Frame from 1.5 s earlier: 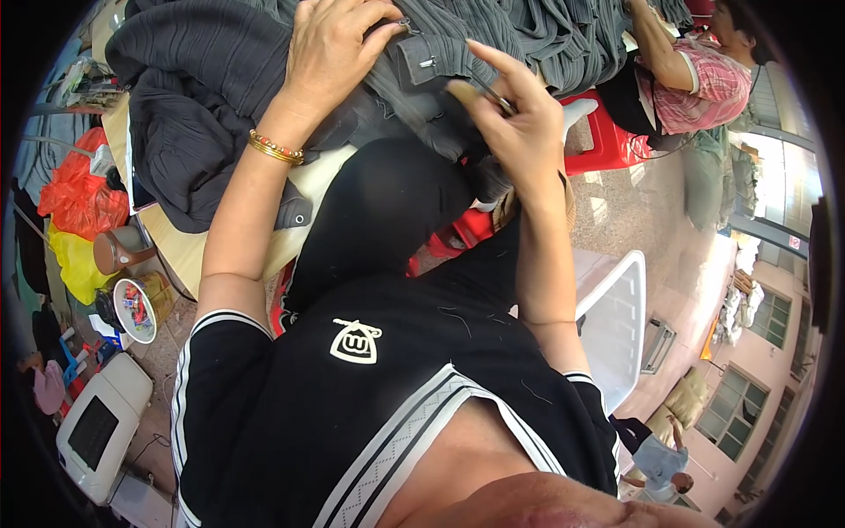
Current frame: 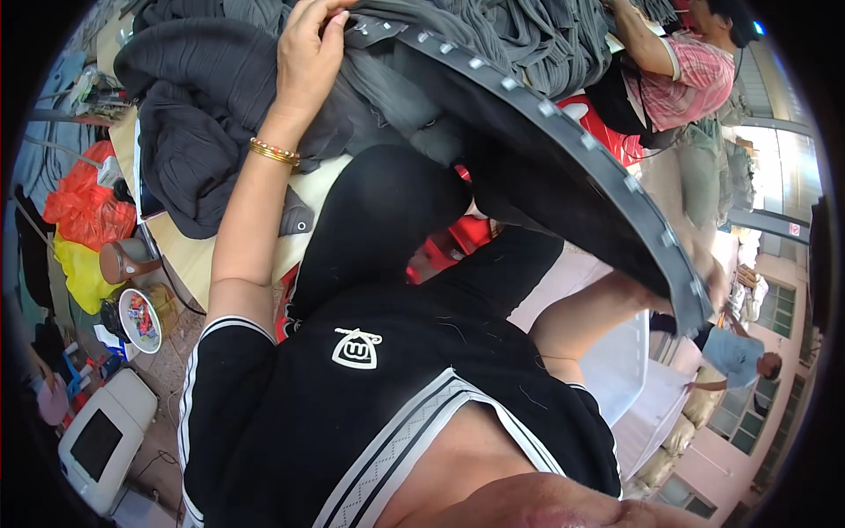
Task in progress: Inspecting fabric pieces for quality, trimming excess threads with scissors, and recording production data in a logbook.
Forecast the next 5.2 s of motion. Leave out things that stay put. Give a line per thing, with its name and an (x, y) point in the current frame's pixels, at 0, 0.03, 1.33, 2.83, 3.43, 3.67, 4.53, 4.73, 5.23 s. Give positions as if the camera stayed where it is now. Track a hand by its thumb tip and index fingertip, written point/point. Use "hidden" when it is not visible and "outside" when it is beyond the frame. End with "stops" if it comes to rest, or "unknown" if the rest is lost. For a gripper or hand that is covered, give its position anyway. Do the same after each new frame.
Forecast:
gray ribbed garment with metal hooks: (495, 132) (507, 136) (460, 193) (487, 159) (466, 131) (441, 177) (438, 195) (438, 196) (429, 198)
small thread snips: hidden hidden hidden (449, 196) (482, 196) (517, 246) (480, 255) (480, 251) (486, 242)
left hand: (346, 16)/(354, 1) (344, 15)/outside (345, 244)/(365, 230) (410, 165)/(413, 154) (430, 169)/(432, 157) (325, 201)/(341, 180) (352, 208)/(363, 185) (344, 196)/(350, 185) (336, 205)/(337, 193)
right hand: (698, 308)/(704, 300) (706, 331)/(715, 332) (650, 267)/(648, 272) (435, 208)/(445, 178) (475, 202)/(480, 183) (485, 245)/(491, 231) (454, 265)/(455, 241) (454, 260)/(454, 237) (450, 255)/(453, 214)

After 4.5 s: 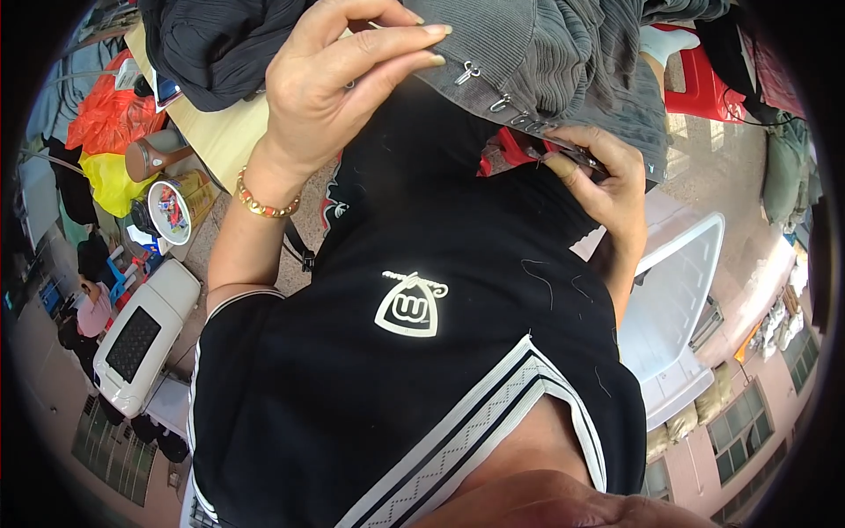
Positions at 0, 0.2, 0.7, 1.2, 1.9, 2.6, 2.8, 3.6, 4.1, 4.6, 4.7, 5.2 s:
gray ribbed garment with metal hooks: (541, 66) (541, 66) (530, 65) (527, 61) (469, 46) (454, 52) (459, 59) (516, 69) (520, 62) (524, 56) (525, 58) (514, 60)
small thread snips: (581, 157) (583, 153) (594, 142) (588, 122) (491, 56) (462, 46) (459, 46) (593, 59) (545, 98) (557, 102) (557, 102) (518, 87)
left hand: (418, 62)/(436, 31) (406, 46)/(415, 31) (395, 56)/(395, 38) (408, 55)/(419, 35) (397, 67)/(382, 45) unknown
right hand: (546, 162)/(551, 131) (547, 156)/(551, 126) (546, 147)/(557, 95) (535, 136)/(553, 61) (509, 81)/(467, 21) (495, 72)/(459, 16) (495, 69)/(466, 19) (564, 78)/(579, 20) (534, 117)/(542, 67) (542, 118)/(556, 73) (540, 117)/(556, 75) (519, 111)/(521, 51)

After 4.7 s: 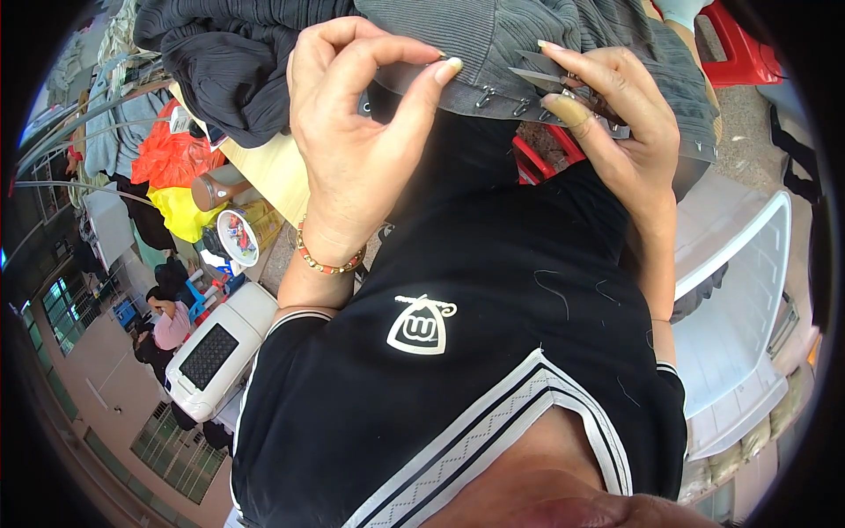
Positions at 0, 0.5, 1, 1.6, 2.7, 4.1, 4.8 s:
gray ribbed garment with metal hooks: (508, 42) (493, 47) (468, 56) (518, 64) (504, 68) (472, 62) (456, 59)
small thread snips: (560, 81) (505, 74) (467, 72) (572, 85) (519, 102) (566, 87) (489, 82)
left hand: (445, 77)/(423, 57) (414, 72)/(410, 60) (399, 69)/(393, 55) (446, 80)/(459, 39) (467, 115)/(467, 100) (375, 90)/(371, 63) (385, 79)/(381, 74)
right hand: (551, 102)/(545, 51) (519, 100)/(490, 35) (501, 104)/(470, 42) (560, 107)/(560, 45) (533, 126)/(526, 75) (547, 109)/(548, 52) (509, 105)/(469, 54)

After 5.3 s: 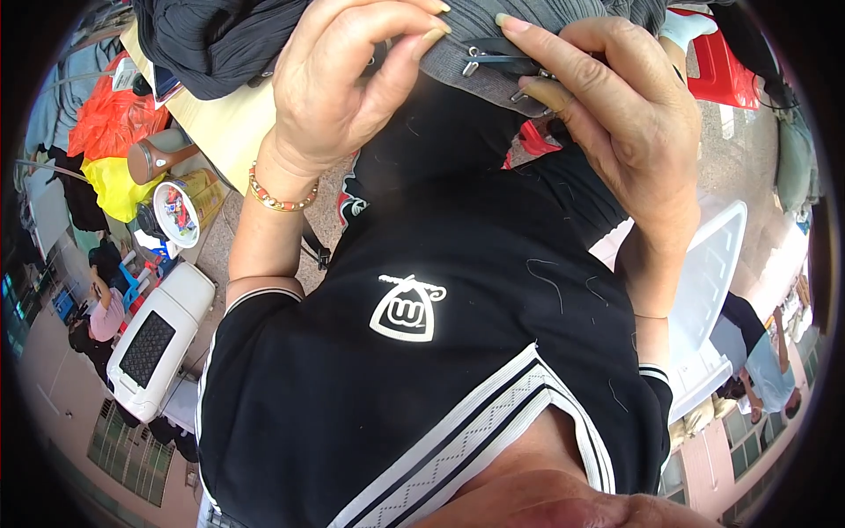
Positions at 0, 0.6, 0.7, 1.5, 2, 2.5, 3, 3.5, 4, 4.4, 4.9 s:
gray ribbed garment with metal hooks: (508, 29) (497, 30) (488, 34) (501, 19) (462, 34) (459, 36) (493, 44) (523, 54) (523, 53) (520, 53) (502, 51)
small thread snips: (518, 59) (527, 55) (518, 57) (509, 57) (478, 18) (467, 10) (543, 64) (591, 111) (548, 103) (542, 101) (559, 96)
left hand: (424, 20)/(426, 2) (429, 32)/(414, 15) (420, 32)/(421, 14) (404, 34)/(405, 19) (397, 14)/(390, 4) (396, 14)/(394, 8) (351, 23)/(358, 5) (445, 71)/(478, 56) (464, 77)/(476, 68) (466, 76)/(482, 65) (424, 44)/(426, 30)
right hand: (539, 90)/(507, 26) (540, 105)/(519, 23) (537, 105)/(513, 24) (548, 71)/(519, 30) (519, 47)/outside (499, 40)/(488, 4) (564, 33)/outside (583, 136)/(587, 70) (557, 132)/(563, 70) (553, 128)/(559, 81) (562, 131)/(568, 62)

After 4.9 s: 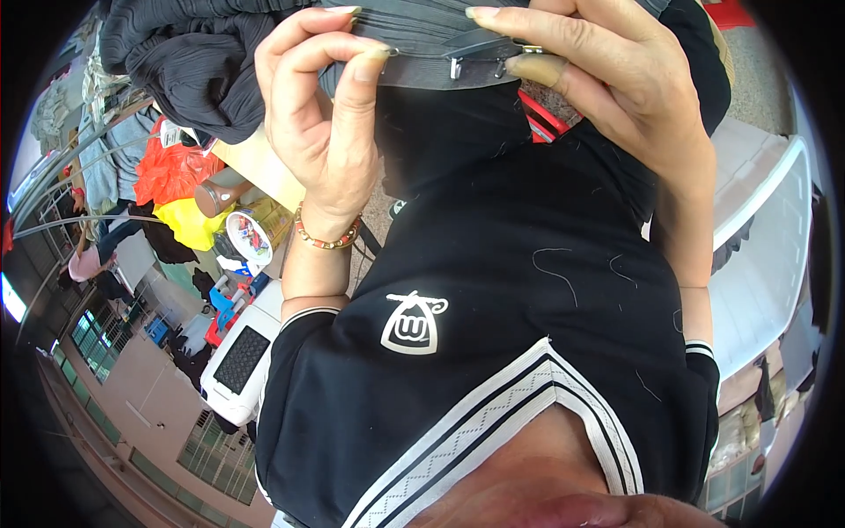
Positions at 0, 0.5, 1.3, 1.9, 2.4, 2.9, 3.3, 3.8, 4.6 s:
gray ribbed garment with metal hooks: (422, 29) (405, 35) (453, 27) outside (422, 3) outside (394, 3) (442, 13) (459, 11)
small thread snips: (499, 46) (429, 44) hidden hidden outside (439, 8) (421, 18) outside (522, 40)
left hand: (360, 53)/(354, 41) (351, 48)/(354, 34) (364, 51)/(331, 46) (328, 39)/(310, 18) (355, 26)/(352, 8) (343, 38)/(332, 26) (343, 46)/(332, 31) (393, 57)/(373, 23) (410, 47)/(402, 37)
right hand: (527, 82)/(484, 8) (479, 75)/(438, 20) unknown

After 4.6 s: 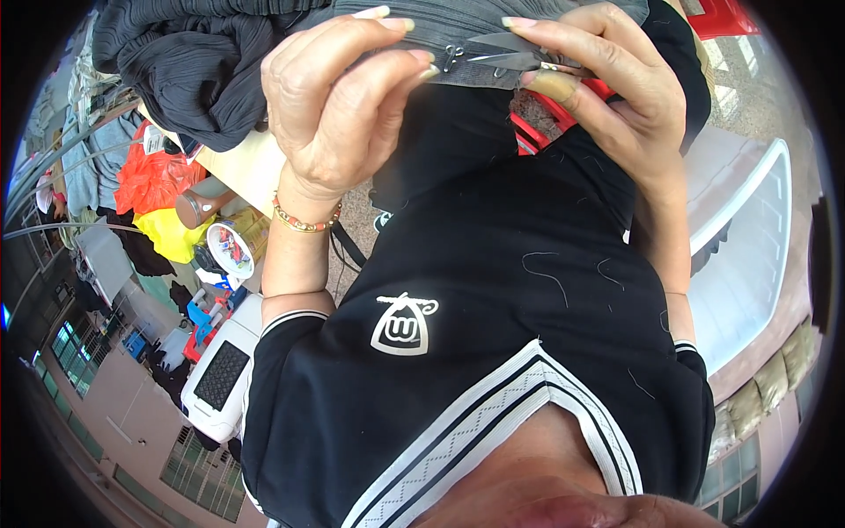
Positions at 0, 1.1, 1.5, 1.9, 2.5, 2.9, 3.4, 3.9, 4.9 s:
gray ribbed garment with metal hooks: (462, 26) (501, 35) (505, 36) (498, 34) (497, 38) (492, 38) (462, 28) (442, 14) outside
small thread snips: (522, 57) (581, 53) (580, 70) (554, 70) (535, 81) (541, 64) hidden hidden outside
left hand: (410, 60)/(405, 49) (439, 61)/(465, 32) (462, 64)/(464, 52) (485, 95)/(485, 82) (478, 89)/(477, 76) (455, 72)/(447, 60) (362, 50)/(318, 38) (276, 38)/(253, 47) outside
right hand: (530, 87)/(515, 22) (559, 71)/(558, 14) (568, 92)/(570, 38) (555, 93)/(556, 40) (544, 104)/(540, 48) (547, 82)/(549, 34) outside unknown

